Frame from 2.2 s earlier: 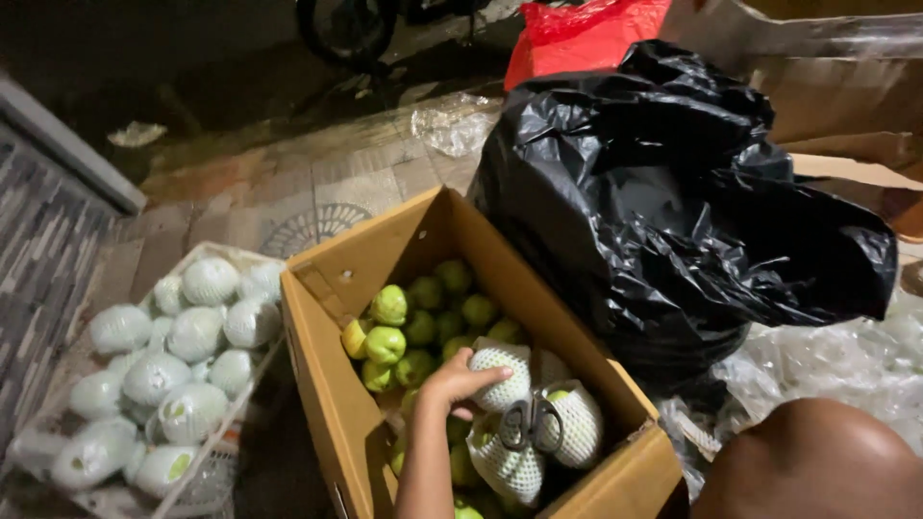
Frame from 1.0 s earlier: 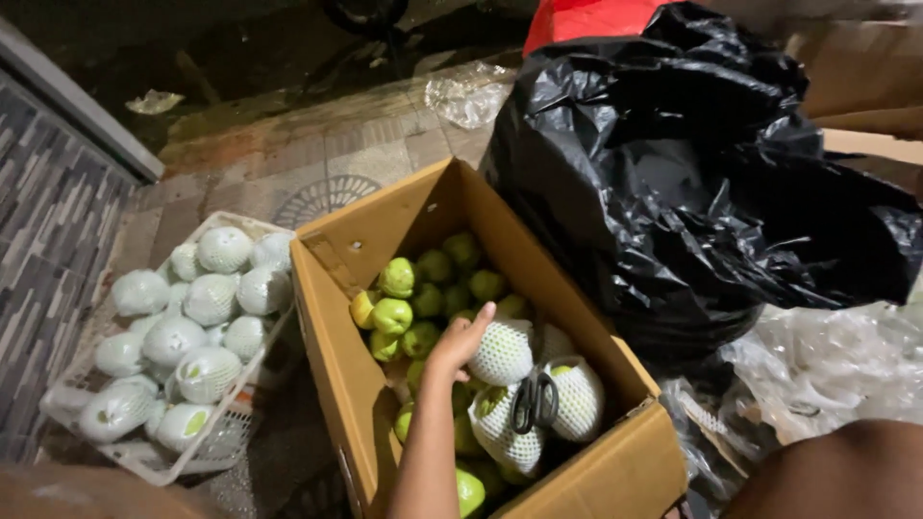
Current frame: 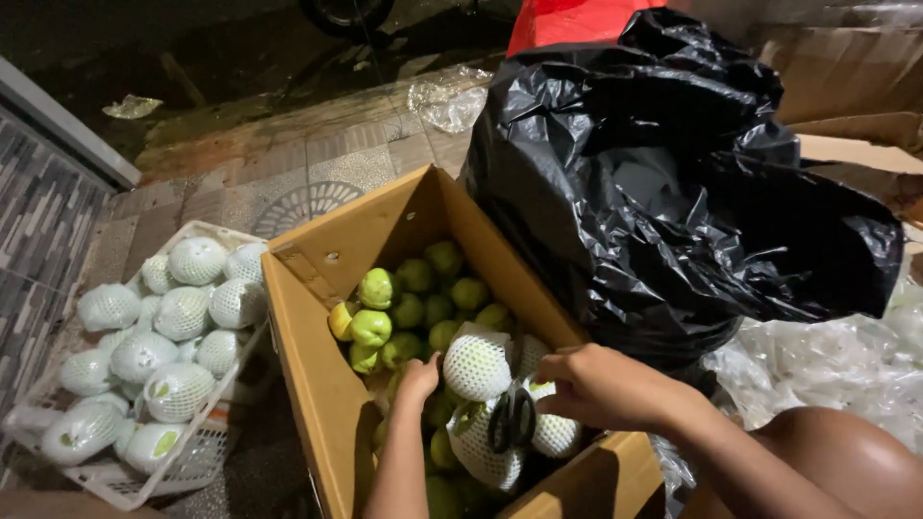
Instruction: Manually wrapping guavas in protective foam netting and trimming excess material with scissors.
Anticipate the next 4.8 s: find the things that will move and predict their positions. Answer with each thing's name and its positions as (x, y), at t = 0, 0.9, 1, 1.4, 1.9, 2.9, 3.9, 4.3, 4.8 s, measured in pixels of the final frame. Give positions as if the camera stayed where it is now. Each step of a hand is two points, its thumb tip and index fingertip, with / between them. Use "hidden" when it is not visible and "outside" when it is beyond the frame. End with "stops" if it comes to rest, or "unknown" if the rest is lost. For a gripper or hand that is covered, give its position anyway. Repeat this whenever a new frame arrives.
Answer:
green guava: (376, 288) (376, 288) (373, 288) (380, 280) (486, 145) (851, 196) (767, 197) (865, 192) outside
white foam net sleeve: hidden hidden hidden hidden hidden hidden (576, 194) (671, 144) (667, 256)
left hand: (438, 350)/(422, 368) (379, 326)/(379, 324) (392, 309)/(370, 296) (384, 301)/(371, 271) (505, 168)/(444, 133) (616, 206)/(614, 199) (574, 157)/(596, 149) (640, 155)/(632, 143) (665, 258)/(668, 258)
right hand: (541, 410)/(543, 396) (549, 404)/(565, 392) (550, 401)/(566, 391) (557, 391)/(564, 383) (656, 234)/(632, 229) (904, 184)/(799, 184) (803, 185)/(736, 184) (920, 189)/(813, 167) (881, 215)/(813, 182)

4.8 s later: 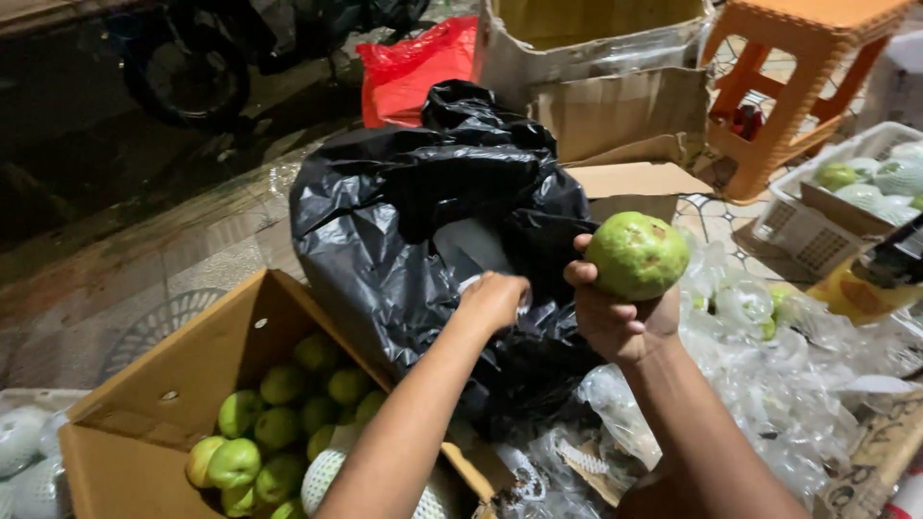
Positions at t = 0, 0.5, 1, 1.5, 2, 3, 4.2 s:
green guava: (636, 255) (632, 250) (619, 251) (607, 247) (549, 321) (458, 398) (457, 425)
white foam net sleeve: (519, 300) (532, 317) (483, 288) (493, 215) (465, 333) (397, 414) (347, 448)
white foam net sleeve: hidden hidden (511, 298) (515, 291) (502, 295) (466, 306) (466, 306)
left hand: (517, 302)/(522, 301) (525, 325)/(523, 319) (490, 269)/(481, 265) (473, 229)/(461, 207) (429, 355)/(433, 302) (374, 413)/(353, 410) (383, 414)/(380, 411)
right hand: (635, 249)/(574, 232) (653, 241)/(594, 242) (652, 236)/(586, 241) (645, 227)/(580, 234) (577, 262)/(492, 266) (465, 344)/(416, 366) (468, 359)/(421, 389)

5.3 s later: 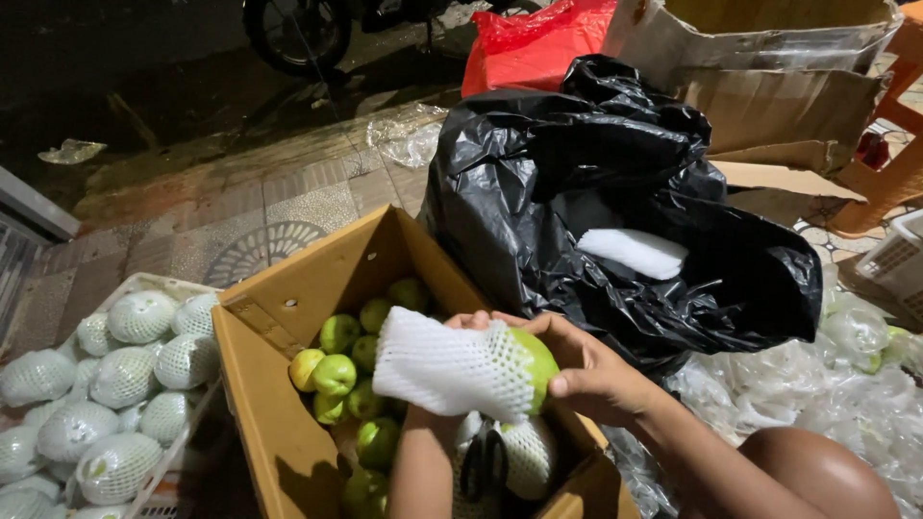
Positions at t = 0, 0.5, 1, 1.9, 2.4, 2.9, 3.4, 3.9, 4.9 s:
green guava: (519, 371) (538, 322) (530, 329) (539, 315) (535, 321) (533, 327) (525, 328) (512, 330) (562, 319)
white foam net sleeve: (453, 368) (479, 312) (485, 279) (506, 281) (515, 300) (512, 307) (510, 314) (506, 317) (549, 308)
left hand: (458, 324)/(461, 322) (433, 321)/(431, 310) (500, 319)/(490, 298) (498, 329)/(507, 334) (517, 335)/(495, 305) (527, 340)/(503, 296) (488, 330)/(489, 297) (486, 320)/(473, 293) (582, 368)/(592, 351)
right hand: (552, 387)/(521, 341) (565, 346)/(537, 290) (537, 361)/(536, 291) (547, 339)/(540, 285) (530, 362)/(543, 269) (536, 369)/(539, 277) (534, 357)/(535, 276) (533, 344)/(531, 296) (560, 343)/(561, 261)

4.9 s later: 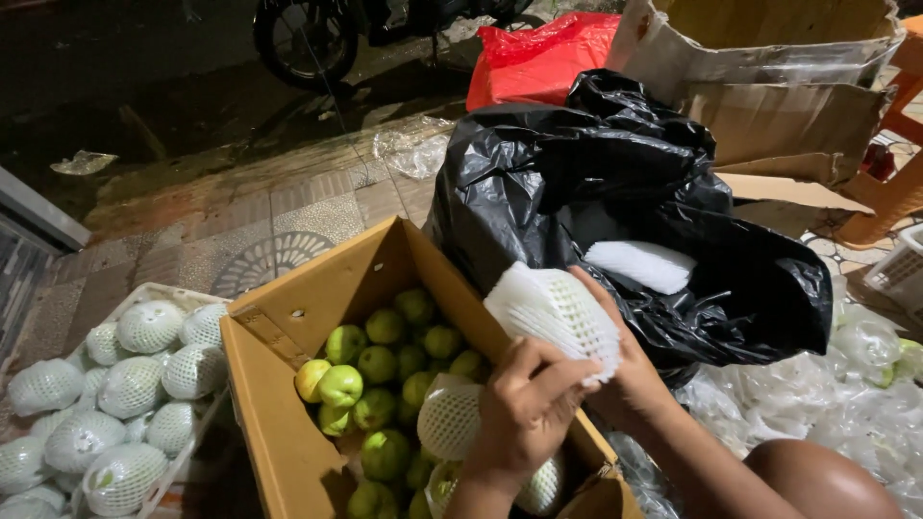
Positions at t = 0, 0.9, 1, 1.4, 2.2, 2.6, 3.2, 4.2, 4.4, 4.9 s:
green guava: (570, 332) (567, 349) (570, 358) (547, 364) (548, 352) (492, 333) (526, 340) (535, 343) (515, 341) (493, 336)
white foam net sleeve: (557, 320) (567, 359) (571, 372) (554, 375) (546, 349) (511, 337) (540, 348) (552, 343) (530, 337) (508, 330)
left hand: (590, 381)/(600, 363) (511, 334)/(537, 313) (525, 348)/(538, 316) (520, 342)/(507, 320) (463, 332)/(472, 300) (476, 323)/(471, 299) (499, 323)/(528, 307) (511, 333)/(512, 305) (482, 319)/(494, 309) (470, 301)/(471, 301)
right hand: (568, 355)/(568, 274) (591, 311)/(537, 302) (594, 309)/(536, 306) (613, 316)/(521, 337) (593, 318)/(535, 326) (585, 357)/(553, 350) (552, 374)/(549, 310) (567, 345)/(557, 319) (612, 301)/(595, 297) (559, 348)/(571, 344)

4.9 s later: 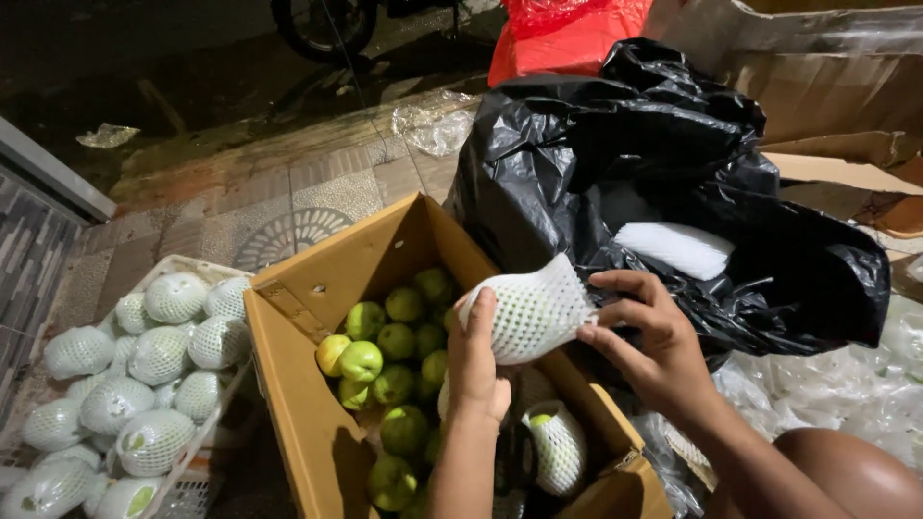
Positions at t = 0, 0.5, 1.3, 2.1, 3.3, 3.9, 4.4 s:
green guava: (512, 319) (436, 302) (431, 303) (544, 352) (541, 323) (566, 336) (600, 349)
white foam net sleeve: (528, 313) (449, 293) (446, 293) (569, 359) (557, 317) (589, 329) (622, 347)
black-handled scissors: (516, 451) (500, 453) (518, 388) (540, 281) (728, 435) (677, 453) (687, 455)
guava wrapped in white foam net: (448, 399) (448, 399) (472, 399) (371, 408) stops
left hand: (489, 282)/(490, 282) (400, 291)/(403, 287) (404, 288)/(400, 281) (495, 306)/(565, 299) (514, 302)/(522, 295) (573, 343)/(534, 286) (618, 365)/(576, 301)
right hand: (582, 334)/(594, 329) (507, 456)/(513, 432) (537, 428)/(531, 399) (621, 393)/(633, 360) outside/(677, 446) outside/(643, 448) outside/(645, 452)

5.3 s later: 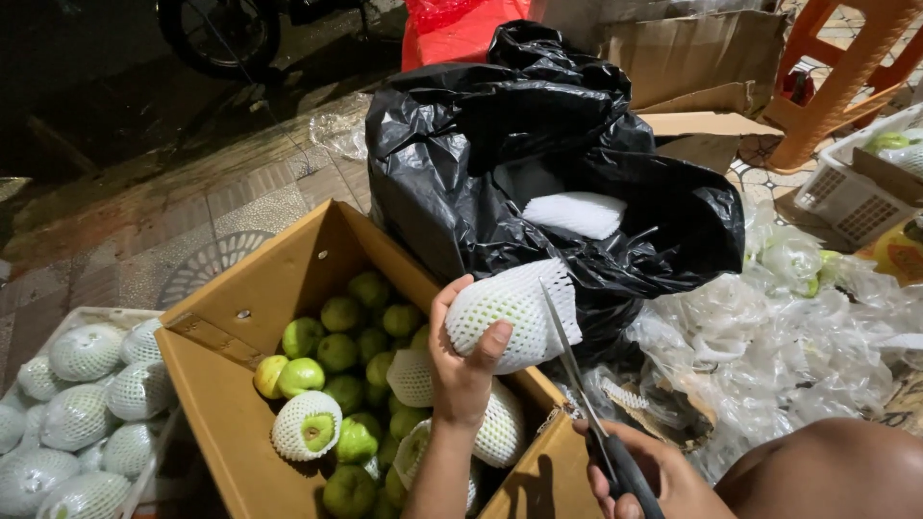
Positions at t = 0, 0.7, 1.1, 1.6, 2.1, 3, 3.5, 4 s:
green guava: (496, 321) (525, 330) (518, 332) (545, 344) (550, 349) (508, 328) (510, 328) (518, 331)
white foam net sleeve: (513, 317) (544, 328) (538, 329) (564, 341) (570, 346) (525, 320) (527, 321) (536, 326)
black-handled scissors: (590, 411) (604, 420) (611, 425) (616, 406) (619, 410) (607, 429) (584, 442) (592, 443)
left hand: (504, 328)/(471, 281) (529, 334)/(507, 289) (529, 350)/(503, 291) (554, 371)/(529, 303) (559, 378)/(537, 305) (511, 349)/(484, 290) (518, 359)/(489, 293) (524, 354)/(494, 291)

